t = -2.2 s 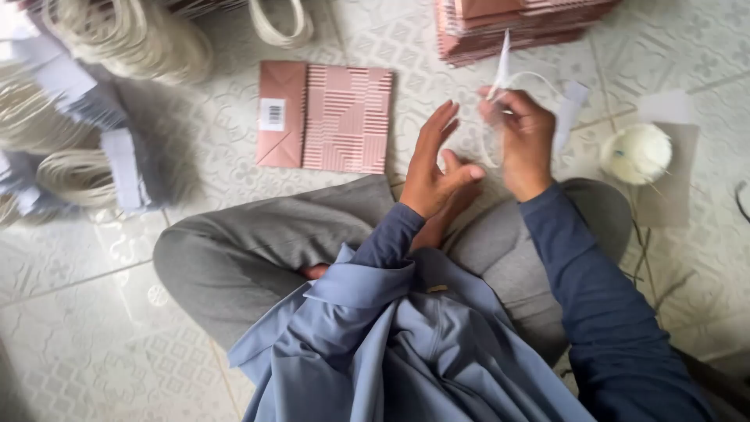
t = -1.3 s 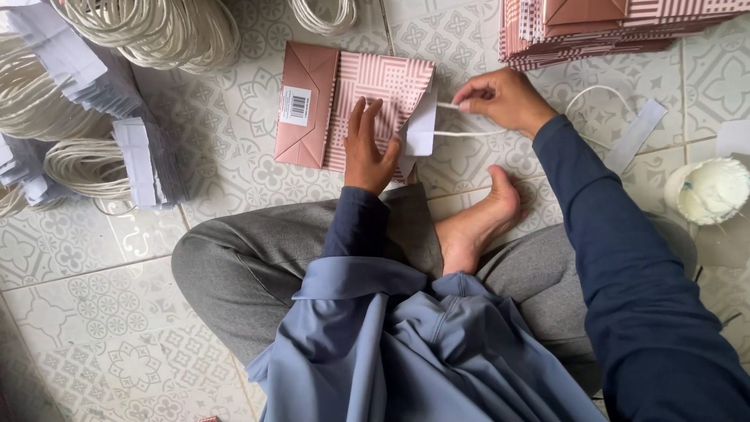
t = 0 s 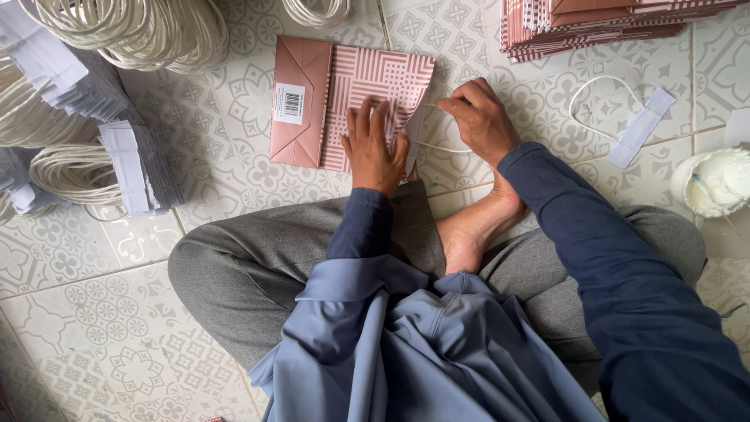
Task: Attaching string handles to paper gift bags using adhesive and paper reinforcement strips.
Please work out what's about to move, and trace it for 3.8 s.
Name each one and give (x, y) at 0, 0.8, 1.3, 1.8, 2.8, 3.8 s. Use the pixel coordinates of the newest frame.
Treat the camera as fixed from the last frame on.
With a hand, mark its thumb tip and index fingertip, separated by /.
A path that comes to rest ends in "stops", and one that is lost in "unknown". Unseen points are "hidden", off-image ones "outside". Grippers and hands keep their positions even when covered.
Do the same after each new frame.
pink patterned paper gift bag: (349, 105) (350, 105) (350, 106) (350, 106) (342, 112) (407, 92)
white string handle with paper strip: (441, 129) (445, 129) (447, 125) (567, 157) stops
white string handle with paper strip: (618, 116) (618, 116) (618, 116) (618, 116) (618, 116) (680, 103)
left hand: (401, 134)/(387, 104) (413, 139)/(406, 112) (415, 106)/(421, 69) (419, 108)/(420, 65) (353, 139)/(353, 118) (492, 132)/(462, 77)
right hand: (458, 99)/(440, 102) (460, 99)/(440, 104) (461, 98)/(440, 103) (460, 82)/(445, 74) (440, 102)/(432, 75) (696, 122)/(725, 110)

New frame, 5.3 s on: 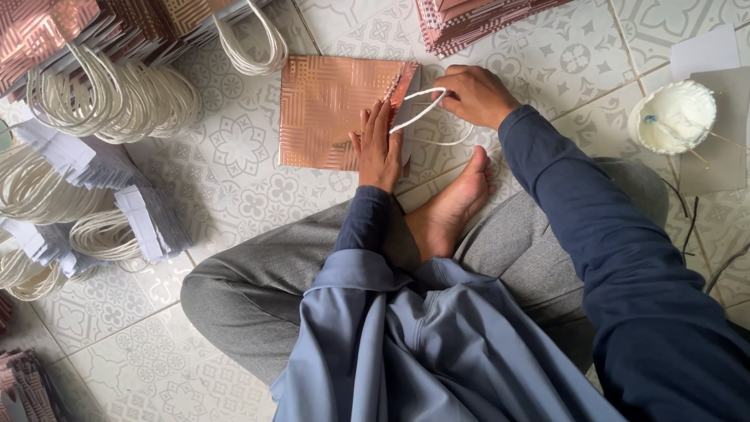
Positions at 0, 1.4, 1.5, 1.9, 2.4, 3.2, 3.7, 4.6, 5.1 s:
pink patterned paper gift bag: (347, 114) (347, 114) (347, 115) (346, 112) (346, 111) (346, 111) (346, 110) (347, 117) (329, 156)
white string handle with paper strip: (443, 127) (443, 127) (443, 127) (443, 127) (443, 127) (443, 127) (443, 127) (433, 138) (429, 187)
white string handle with paper strip: (418, 109) (433, 117) (437, 118) (429, 104) (443, 119) (443, 118) (443, 118) (437, 131) (437, 168)
left hand: (395, 131)/(388, 104) (405, 137)/(392, 107) (408, 139)/(391, 107) (405, 125)/(408, 87) (407, 79)/(394, 50) (405, 81)/(393, 48) (417, 62)/(399, 30) (369, 160)/(353, 167) (362, 190)/(340, 179)
right hand: (444, 97)/(434, 97) (443, 101)/(440, 100) (447, 99)/(442, 102) (444, 101)/(438, 101) (440, 98)/(441, 100) (437, 111)/(436, 97) (436, 111)/(431, 88) (389, 94)/(388, 62) (368, 132)/(364, 105)

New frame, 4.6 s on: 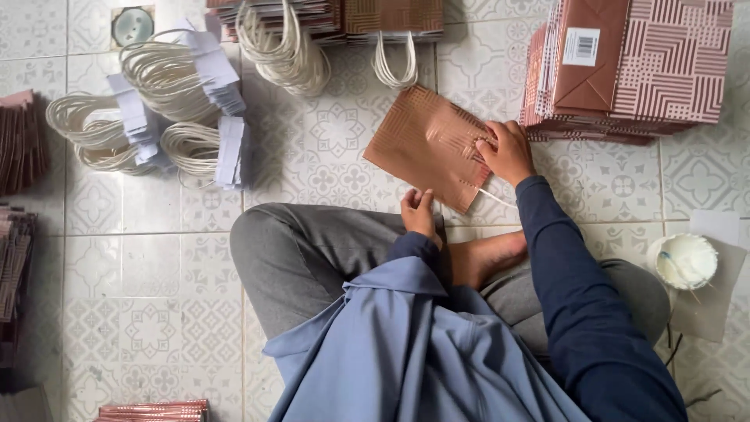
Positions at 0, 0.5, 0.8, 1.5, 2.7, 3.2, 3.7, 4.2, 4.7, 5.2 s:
pink patterned paper gift bag: (429, 148) (417, 167) (403, 67) outside (396, 2) stops
white string handle with paper strip: (502, 191) (510, 214) (471, 170) (393, 49) (390, 49) (390, 49) (390, 49) hidden hidden hidden
white string handle with paper strip: (502, 189) (511, 209) (471, 167) (392, 46) (390, 46) (390, 46) (390, 46) hidden hidden hidden
pink patterned paper gift bag: (642, 59) (642, 59) (642, 59) (642, 59) (686, 49) (472, 120) (444, 154) stops
left hand: (433, 188)/(412, 189) (441, 201)/(420, 187) (391, 118)/(385, 108) (345, 19)/(343, 19) (595, 74)/(593, 52) (395, 164)/(387, 148) (388, 186)/(378, 173) (262, 159)/(249, 141) (185, 154)/(168, 154) (177, 155)/(159, 152)
right hand: (477, 144)/(487, 122) (470, 160)/(468, 140) (477, 92)/(480, 68) (422, 1)/(437, 13) (717, 98)/outside (529, 177)/(555, 135) (492, 202)/(503, 174) (342, 181)/(334, 160) (235, 171)/(245, 142) (231, 170)/(240, 140)

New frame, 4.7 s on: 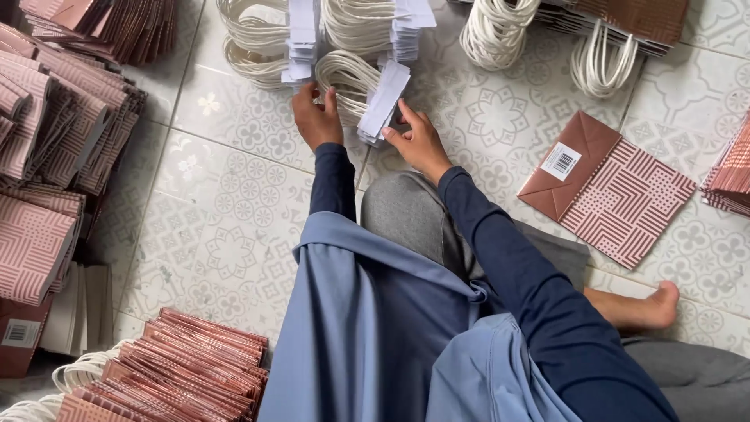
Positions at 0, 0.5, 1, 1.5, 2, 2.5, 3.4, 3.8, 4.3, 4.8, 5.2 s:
white string handle with paper strip: (363, 91) (364, 91) (361, 95) (352, 96) (474, 103) (722, 259) (710, 269) stops
white string handle with paper strip: hidden hidden (365, 93) (356, 95) (480, 109) (745, 272) outside stops
left hand: (330, 90)/(313, 84) (327, 89)/(312, 80) (326, 91)/(310, 81) (355, 115)/(338, 101) (433, 119)/(404, 89) (670, 225)/(697, 204) (708, 291)/outside (697, 279)/(747, 266) (697, 279)/outside (690, 281)/(745, 261) (688, 281)/(743, 261)
right hand: (386, 129)/(403, 100) (383, 127)/(401, 97) (395, 117)/(396, 100) (388, 133)/(384, 107) (533, 136)/(552, 106) outside outside outside outside outside outside

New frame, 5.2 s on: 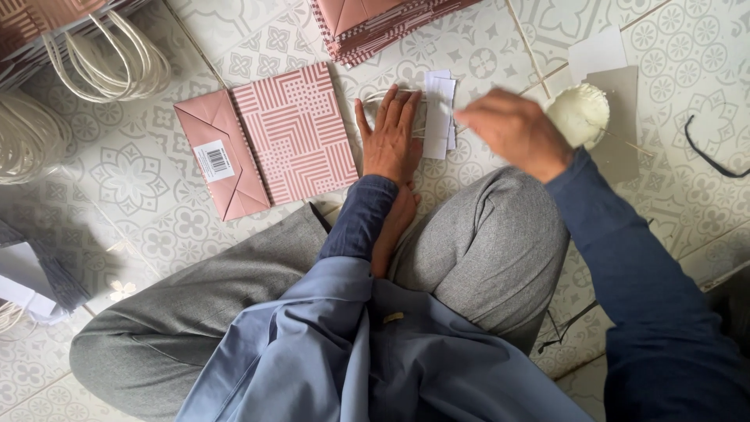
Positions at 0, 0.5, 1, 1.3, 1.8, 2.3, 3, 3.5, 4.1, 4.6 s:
white string handle with paper strip: (417, 115) (417, 115) (445, 100) (502, 98) (491, 99) stops
white string handle with paper strip: (422, 110) (422, 110) (422, 110) (422, 110) (391, 86) (404, 134) (408, 127) stops
thin glue brush with blue tip: (459, 116) (465, 87) (530, 74) (561, 50) (501, 44) (475, 61) (452, 77) (457, 138) (454, 92) (653, 117)
left hand: (410, 143)/(417, 93) (407, 141)/(415, 93) (438, 124)/(450, 77) (495, 107)/(487, 54) (360, 77)/(367, 69) (376, 155)/(371, 145) (402, 152)/(396, 111) (403, 151)/(395, 112) (404, 150)/(395, 110) (407, 156)/(393, 110)
right hand: (468, 119)/(458, 124) (476, 77)/(474, 76) (595, 75)/(592, 68) (629, 58)/(622, 52) (565, 31)/(563, 27) (526, 41)/(524, 39) (464, 62)/(461, 60) (480, 147)/(468, 146) (481, 99)/(468, 101) (622, 159)/(652, 152)

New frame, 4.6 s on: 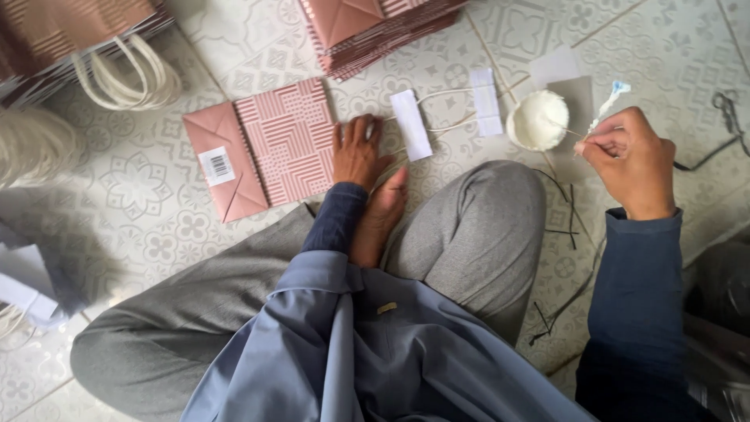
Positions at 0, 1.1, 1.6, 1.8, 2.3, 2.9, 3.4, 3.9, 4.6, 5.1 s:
pink patterned paper gift bag: (262, 149) (262, 149) (262, 149) (262, 149) (262, 149) (249, 146) (246, 141) stops
white string handle with paper strip: (394, 131) (390, 121) (390, 140) (424, 148) (404, 88) (337, 145) (336, 137) stops
thin glue brush with blue tip: (601, 114) (558, 126) (563, 122) (571, 128) stops
left hand: (393, 160)/(379, 118) (391, 146)/(380, 115) (388, 168)/(386, 143) (414, 178)/(411, 152) (354, 147)/(296, 109) (282, 152)/(280, 151) (284, 149)/(279, 155) (290, 152)/(288, 151) (296, 153)/(293, 149) (298, 153)/(295, 148)
right hand: (576, 146)/(600, 137) (580, 155)/(569, 145) (580, 140)/(583, 129) (445, 163)/(439, 152) (415, 117)/(413, 113) (349, 132)/(347, 132) (340, 117)/(338, 117) stops

